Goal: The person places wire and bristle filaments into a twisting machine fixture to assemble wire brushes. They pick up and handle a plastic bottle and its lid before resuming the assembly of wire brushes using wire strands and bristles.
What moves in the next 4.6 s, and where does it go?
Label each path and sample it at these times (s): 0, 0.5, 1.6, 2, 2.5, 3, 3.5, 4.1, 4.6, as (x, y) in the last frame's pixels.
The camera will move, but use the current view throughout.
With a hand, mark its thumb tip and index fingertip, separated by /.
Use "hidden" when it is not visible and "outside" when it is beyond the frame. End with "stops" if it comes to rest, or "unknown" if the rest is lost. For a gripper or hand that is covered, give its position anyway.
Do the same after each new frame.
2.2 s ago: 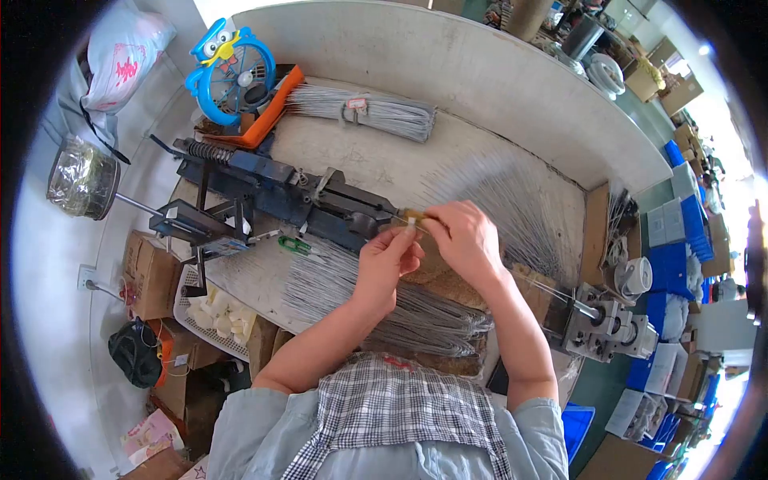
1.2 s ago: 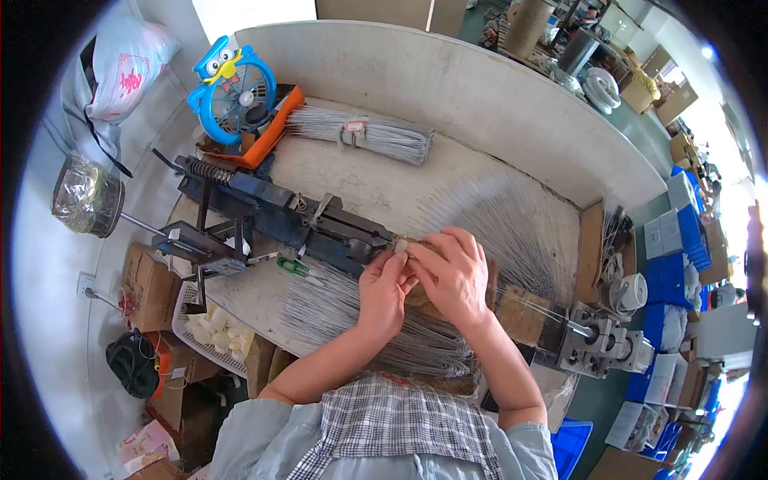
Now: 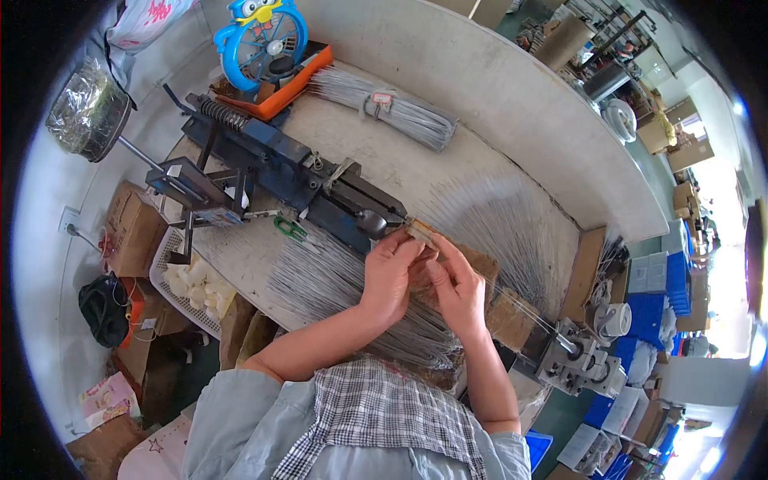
blue-handled clamp lever: hidden hidden hidden (405, 254) (404, 266) (404, 266) (425, 275) (373, 236) (373, 236)
small yellow bristle holder: (422, 232) (425, 231) (418, 237) (414, 246) stops
thin folded wire strand: hidden hidden hidden hidden hidden hidden (474, 308) (450, 284) (471, 287)
tuft of white bristles: (420, 236) (418, 235) (438, 241) (453, 247) (453, 247) (453, 247) (453, 247) hidden hidden
black crank handle: (178, 258) (178, 258) (178, 258) (178, 258) (146, 250) (180, 257) stops
left hand: (418, 241)/(424, 235) (408, 236)/(420, 235) (386, 225)/(421, 230) (376, 263)/(382, 247) (151, 229)/(162, 234) (250, 245)/(258, 248) (439, 268)/(443, 280) (420, 305)/(427, 319) (528, 301)/(527, 310)
right hand: (431, 265)/(436, 240) (424, 264)/(426, 239) (460, 274)/(463, 262) (466, 340)/(467, 335) (468, 336)/(470, 329) (469, 335)/(471, 331) (531, 329)/(532, 322) (541, 299)/(540, 292) (563, 333)/(564, 327)

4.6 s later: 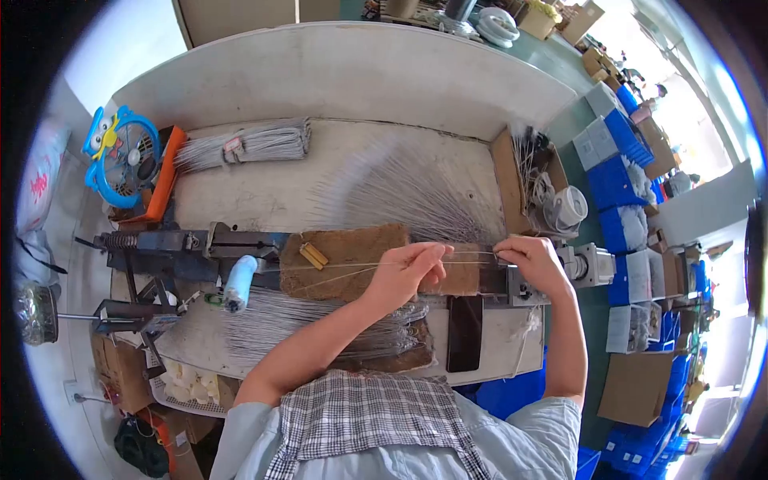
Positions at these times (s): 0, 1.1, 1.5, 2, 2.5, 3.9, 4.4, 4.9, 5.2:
blue-handled clamp lever: (240, 282) (298, 281) (291, 287) stops
small yellow bristle holder: (313, 256) (313, 256) (313, 256) (317, 268) (332, 277) (309, 233) (308, 246) (305, 245) (295, 244)
thin folded wire strand: (378, 265) (350, 261) (357, 265) stops
tuft of white bristles: hidden hidden hidden hidden (191, 302) (304, 241) (303, 243) stops
left hand: (435, 249)/(446, 256) (283, 271)/(292, 290) (298, 275)/(298, 277) (236, 287)/(240, 288) (184, 309)/(191, 309) (297, 253)/(306, 255) (278, 251)/(307, 253) (277, 254)/(298, 248) (292, 254)/(299, 248)
right hand: (502, 256)/(500, 249) (286, 249)/(287, 243) (318, 280)/(311, 268) (316, 277)/(319, 265) (335, 284)/(328, 271) (317, 233)/(319, 226) (308, 247)/(311, 234) (305, 257)/(303, 234) (307, 257)/(300, 245)

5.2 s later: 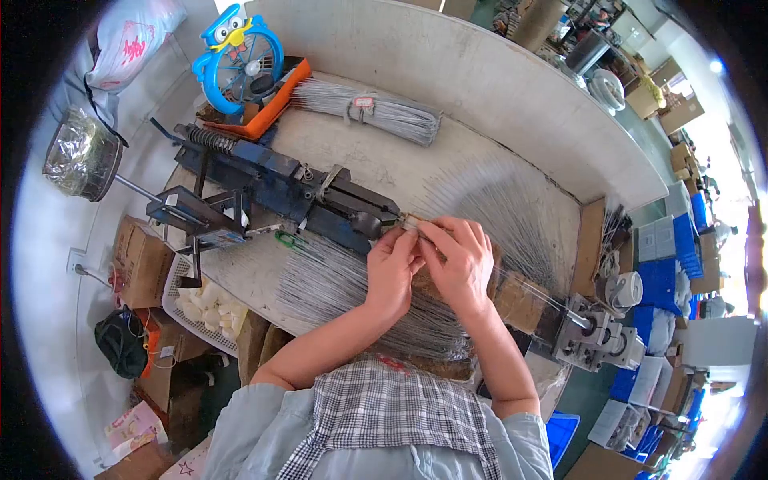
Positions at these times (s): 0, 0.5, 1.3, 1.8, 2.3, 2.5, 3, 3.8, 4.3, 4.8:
clear plastic water bottle: (611, 290) (611, 290) (611, 290) (611, 290) (611, 290) (611, 290) (611, 290) (617, 290) (617, 290) (630, 288)
white bottle lid: (628, 289) (628, 289) (628, 289) (628, 289) (628, 289) (628, 289) (628, 289) (630, 283) (632, 287) (648, 285)
small yellow bristle holder: (412, 223) (422, 228) (422, 227) (418, 227) (428, 228) (428, 236) (416, 235) (416, 235) hidden hidden
thin folded wire strand: (499, 270) (499, 270) (499, 270) (499, 270) (487, 268) (491, 275) (483, 281) stops
tuft of white bristles: (410, 224) (420, 231) (420, 230) (415, 231) (426, 231) (424, 232) (417, 234) (417, 234) hidden hidden
left hand: (410, 232)/(417, 229) (400, 232)/(421, 233) (392, 230)/(417, 231) (407, 229)/(423, 233) (391, 222)/(423, 229) (401, 228)/(426, 233) (190, 257)/(202, 257) (304, 212)/(312, 214) (611, 286)/(616, 267) (625, 304)/(634, 271)
right hand: (426, 241)/(426, 227) (412, 266)/(412, 245) (412, 259)/(410, 238) (424, 254)/(428, 228) (458, 262)/(464, 252) (462, 279)/(464, 270) (562, 323)/(564, 316) (617, 285)/(633, 265) (622, 294)/(635, 265) (641, 298)/(654, 263)

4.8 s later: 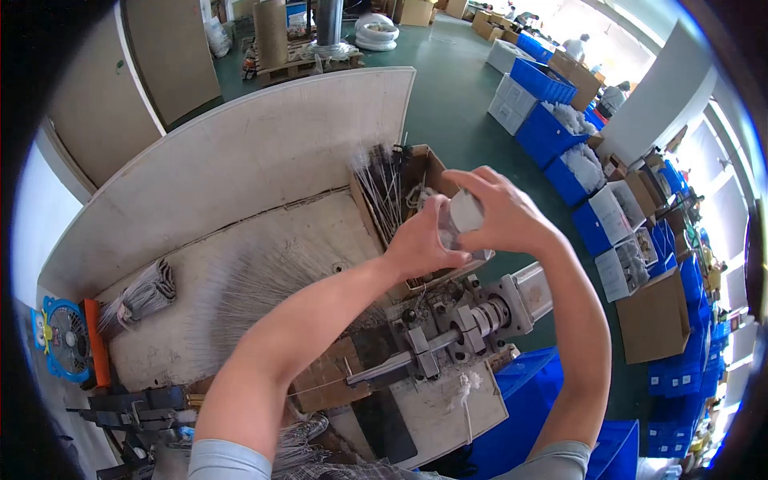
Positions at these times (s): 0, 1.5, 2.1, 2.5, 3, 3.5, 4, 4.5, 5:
clear plastic water bottle: (454, 234) hidden hidden hidden hidden hidden hidden outside (313, 470)
white bottle lid: (470, 211) outside outside hidden hidden hidden hidden hidden outside

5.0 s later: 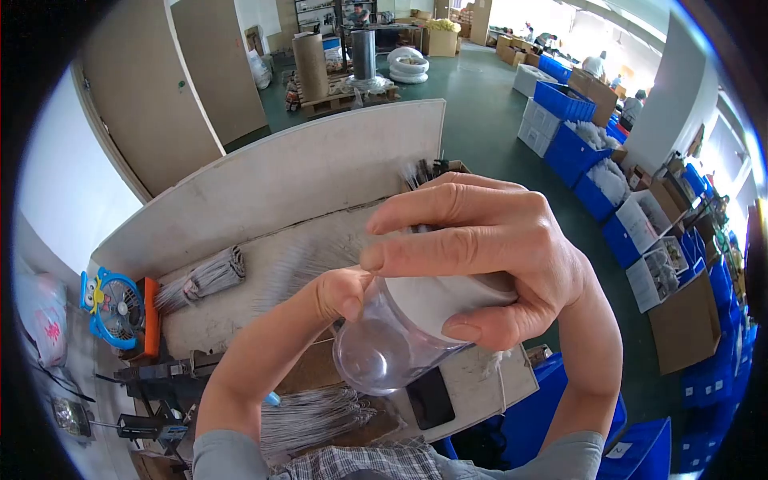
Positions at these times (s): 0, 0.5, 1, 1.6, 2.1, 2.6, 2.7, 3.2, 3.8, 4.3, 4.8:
clear plastic water bottle: (390, 314) (425, 263) (449, 226) (488, 229) (485, 232) (475, 233) stops
white bottle lid: (446, 300) (451, 266) (464, 193) (490, 211) stops
blue-handled clamp lever: (272, 398) (272, 398) (272, 398) (272, 398) (272, 398) (272, 398) (253, 389) (194, 393) stops
right hand: (454, 333)/(390, 256) (470, 299)/(416, 254) (448, 184)/(458, 171) (485, 227)/(483, 187) (474, 232)/(476, 191) (290, 421)/(282, 405) (261, 414)/(258, 402) (286, 379)/(276, 366) (313, 324)/(308, 317) (343, 386)/(342, 379) (415, 277)/(411, 271)

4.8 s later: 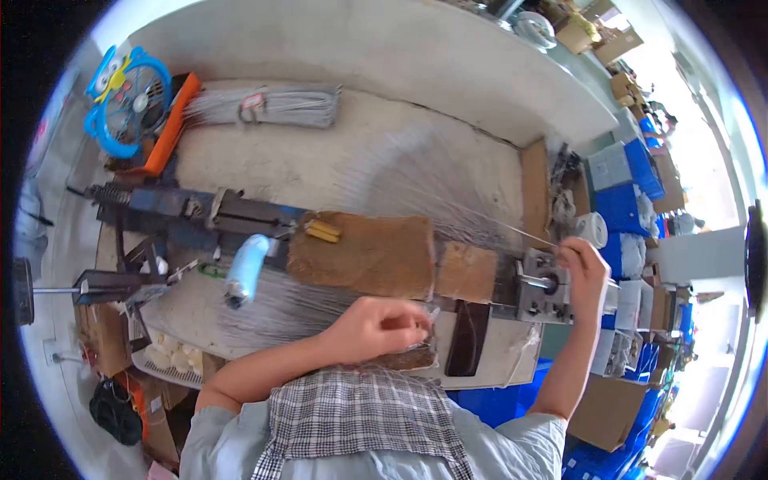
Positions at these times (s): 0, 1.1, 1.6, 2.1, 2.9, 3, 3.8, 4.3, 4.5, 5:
blue-handled clamp lever: (246, 269) (252, 267) (296, 274) (286, 260) (289, 273) (289, 273) (289, 273) hidden hidden hidden
small yellow bristle holder: (323, 230) (323, 230) (323, 230) (329, 246) (342, 276) (367, 245) (396, 261) (328, 229) (326, 231) (310, 226)
thin folded wire strand: (494, 223) (405, 250) (401, 251) (415, 247) (400, 251) stops
tuft of white bristles: hidden hidden hidden hidden (190, 276) (205, 271) (341, 230) (316, 229) stops
left hand: (417, 338)/(427, 319) (281, 275)/(294, 275) (307, 273)/(294, 283) (313, 274)/(296, 262) (196, 282)/(204, 281) (275, 286)/(284, 287) (344, 241)/(351, 240) (314, 239)/(325, 248) (293, 229)/(328, 238) (303, 239)/(315, 232)
right hand: (561, 254)/(562, 247) (334, 245)/(330, 235) (310, 232)/(307, 224) (326, 241)/(326, 228) (350, 279)/(340, 264) (377, 252)/(369, 234) (410, 268)/(406, 251) (335, 234)/(335, 221) (333, 234)/(336, 221) (328, 246)/(323, 226)

